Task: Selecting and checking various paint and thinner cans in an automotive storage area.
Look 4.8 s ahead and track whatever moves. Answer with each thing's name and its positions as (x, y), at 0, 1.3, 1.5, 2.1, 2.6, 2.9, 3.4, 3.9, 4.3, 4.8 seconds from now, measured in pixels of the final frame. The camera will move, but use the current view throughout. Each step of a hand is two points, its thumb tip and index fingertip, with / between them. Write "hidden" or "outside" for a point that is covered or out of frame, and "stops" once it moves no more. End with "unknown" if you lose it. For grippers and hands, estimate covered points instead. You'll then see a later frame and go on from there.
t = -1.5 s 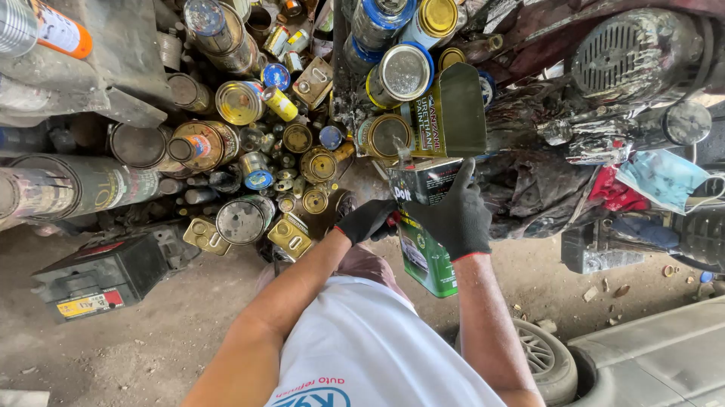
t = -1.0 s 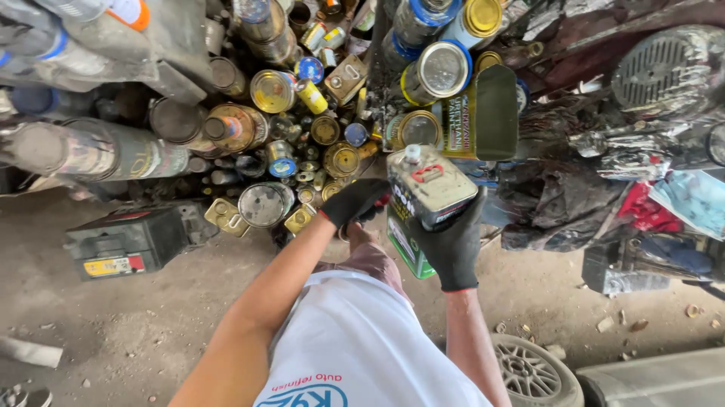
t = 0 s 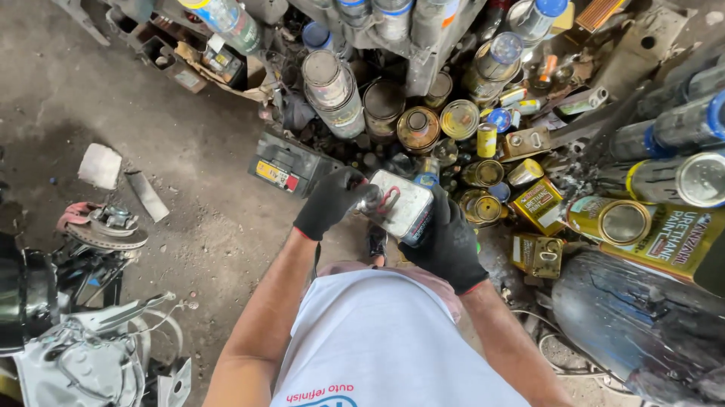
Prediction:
green rectangular Do It thinner can: (400, 208) (386, 200) (387, 199) (386, 216) (392, 220) (377, 172) (380, 104) (381, 92) (392, 88) (421, 90)
open round gold paint can: (612, 220) (612, 220) (612, 220) (612, 220) (612, 220) (612, 220) (612, 220) (612, 220) (626, 245) (614, 251)
small red cap: hidden (348, 178) (351, 174) hidden hidden hidden hidden hidden hidden (431, 82)
left hand: (373, 188)/(363, 184) (354, 195)/(350, 184) (358, 191)/(345, 187) (358, 232)/(364, 182) (374, 252)/(372, 187) (373, 187)/(352, 135) (385, 110)/(346, 84) (400, 90)/(367, 70) (395, 64)/(366, 59) (393, 104)/(371, 67)
right hand: (403, 242)/(439, 186) (391, 229)/(416, 174) (388, 230)/(415, 175) (391, 246)/(410, 189) (392, 252)/(392, 189) (440, 213)/(461, 188) (512, 300)/(532, 295) (575, 276)/(636, 289) (595, 243)/(680, 271) (589, 243)/(664, 272)

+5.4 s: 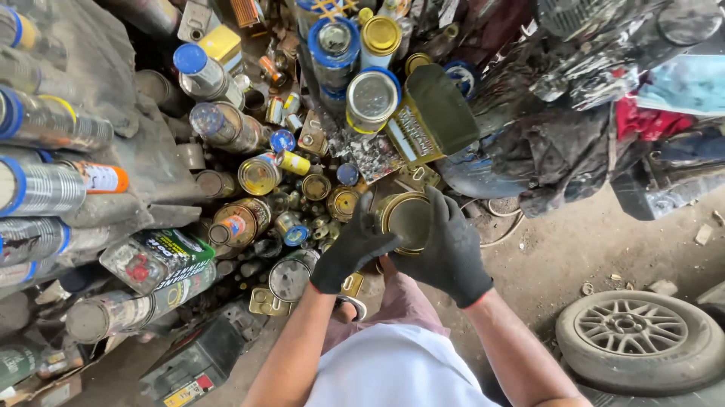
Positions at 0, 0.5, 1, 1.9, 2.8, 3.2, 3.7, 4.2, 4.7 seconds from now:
open round gold paint can: (406, 222) (492, 184) (525, 125) (490, 121) (484, 130) (490, 131) (494, 133) (493, 132) (509, 116)
left hand: (395, 244)/(374, 197) (476, 198)/(456, 155) (415, 174)/(405, 165) (381, 239)/(380, 222) (454, 160)/(486, 179) (461, 150)/(505, 169) (457, 151)/(503, 161) (454, 148)/(514, 158) (423, 206)/(440, 208)
right hand: (393, 251)/(432, 185) (475, 226)/(549, 131) (512, 161)/(560, 64) (476, 150)/(486, 69) (469, 153)/(471, 73) (478, 154)/(478, 74) (479, 155)/(479, 68) (483, 152)/(474, 72) (481, 147)/(449, 81)

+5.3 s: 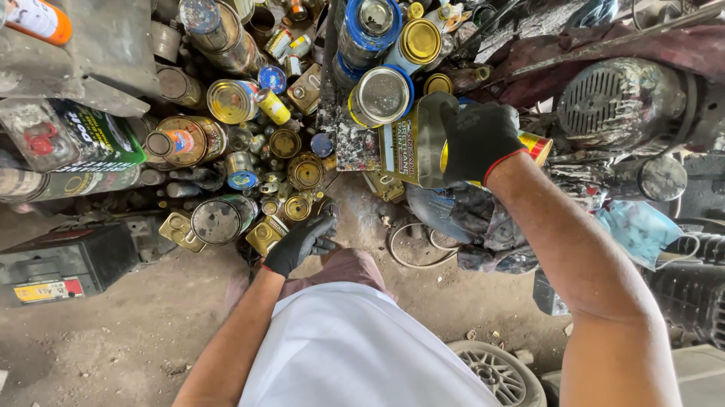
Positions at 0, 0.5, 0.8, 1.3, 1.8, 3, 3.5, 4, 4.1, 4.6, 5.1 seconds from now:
green rectangular Do It thinner can: (70, 138) (70, 138) (70, 138) (70, 138) (70, 138) (45, 126) (58, 158) (111, 199) (145, 201) (293, 231) (322, 232)
open round gold paint can: (493, 153) (408, 204) (339, 196) (345, 156) (336, 135) stops
small red cap: (40, 146) (40, 146) (40, 146) (40, 146) (40, 146) (54, 130) (66, 148) (139, 191) (173, 194) (306, 212) (320, 192)
left hand: (328, 219)/(333, 220) (343, 211)/(366, 215) (314, 203)/(320, 196) (327, 162)/(325, 145) (243, 174)/(253, 170) unknown
right hand: (454, 173)/(447, 109) (369, 221)/(435, 164) (318, 219)/(372, 175) (327, 181)/(372, 150) (276, 214)/(298, 188) (29, 157)/(75, 113) (54, 187)/(82, 137) (61, 310)/(56, 199) (86, 325)/(109, 211) (294, 285)/(354, 202) (324, 262)/(346, 179)

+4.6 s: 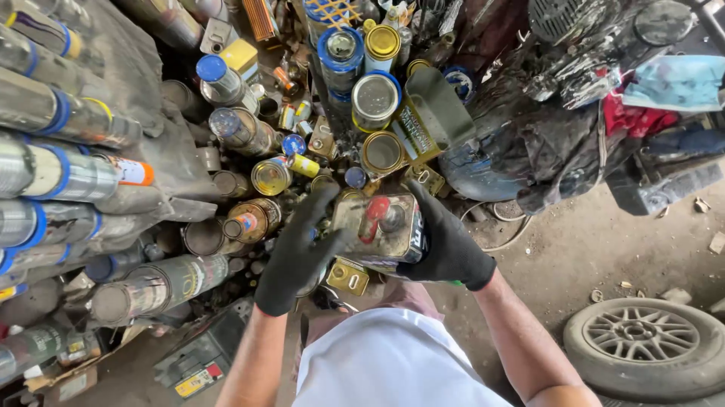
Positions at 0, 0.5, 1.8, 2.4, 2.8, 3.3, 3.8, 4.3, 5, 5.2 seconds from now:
green rectangular Do It thinner can: (377, 231) (402, 228) (377, 225) (359, 247) stops
small red cap: (381, 207) (390, 190) hidden hidden hidden hidden hidden hidden (312, 217) (310, 210)
left hand: (340, 231)/(333, 190) (395, 208)/(378, 196) (334, 162)/(322, 181) (308, 213)/(313, 225) (308, 225)/(308, 228) (307, 226)/(308, 228) (308, 229)/(310, 237) (311, 226)/(310, 226) (317, 225)/(311, 222) (315, 219)/(307, 216)
right hand: (397, 274)/(413, 184) (414, 253)/(400, 180) (385, 234)/(385, 179) (383, 224)/(376, 197) (387, 215)/(374, 212) (385, 214)/(375, 216) (383, 218)/(371, 215) (388, 215)/(375, 215) (388, 219)/(376, 219) (387, 218)/(373, 212)

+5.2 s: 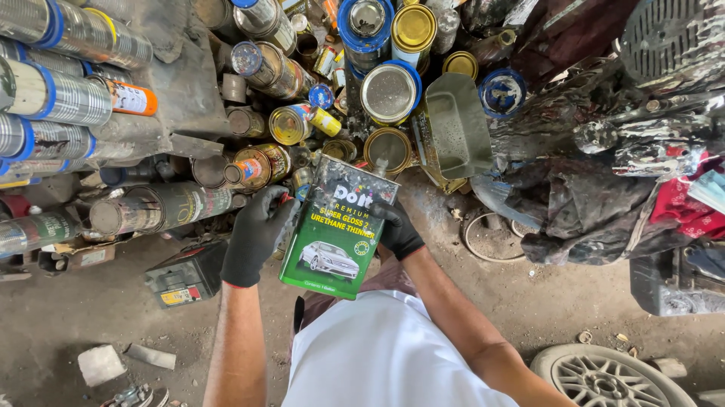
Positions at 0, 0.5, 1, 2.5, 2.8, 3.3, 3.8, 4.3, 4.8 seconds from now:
green rectangular Do It thinner can: (339, 228) (339, 227) (343, 226) (341, 222) (341, 229) (338, 228) (242, 249) (175, 288) (155, 302)
small red cap: (284, 198) (301, 182) (323, 176) (330, 181) (345, 176) (325, 182) (200, 238) (139, 289) (111, 318)
left hand: (294, 203)/(288, 196) (311, 192)/(299, 172) (335, 186)/(323, 162) (341, 190)/(332, 166) (355, 189)/(346, 160) (340, 194)/(328, 167) (233, 243)/(222, 221) (171, 285)/(165, 268) (148, 304)/(142, 285)
right hand: (378, 210)/(367, 198) (377, 209)/(369, 187) (376, 208)/(373, 183) (376, 201)/(359, 194) (371, 208)/(358, 190) (344, 233)/(352, 173) (273, 269)/(257, 208) (213, 300)/(184, 252) (198, 310)/(164, 266)

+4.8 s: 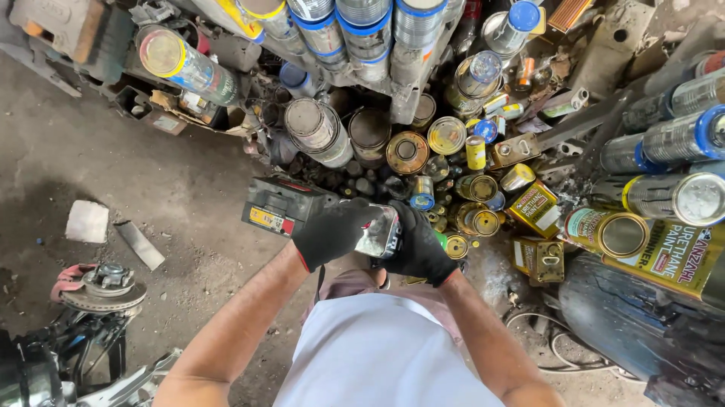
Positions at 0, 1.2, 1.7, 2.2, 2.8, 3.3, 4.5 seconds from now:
green rectangular Do It thinner can: (381, 232) (366, 151) (366, 114) (367, 106) (392, 126) (366, 122) (366, 122)
open round gold paint can: (611, 233) (611, 233) (611, 233) (611, 233) (611, 233) (609, 200) (476, 269)
small red cap: (364, 226) (374, 151) (373, 121) (381, 104) (405, 129) (370, 112) (370, 112)
left hand: (372, 230)/(377, 209) (364, 176)/(364, 158) (363, 153)/(364, 139) (359, 139)/(358, 125) (367, 143)/(368, 137) (387, 211)/(385, 200) (459, 272)/(458, 248)
right hand: (379, 258)/(391, 202) (359, 194)/(392, 161) (383, 145)/(390, 129) (383, 135)/(389, 121) (577, 247)/(624, 251) (581, 203)/(610, 193) (482, 316)/(475, 232)

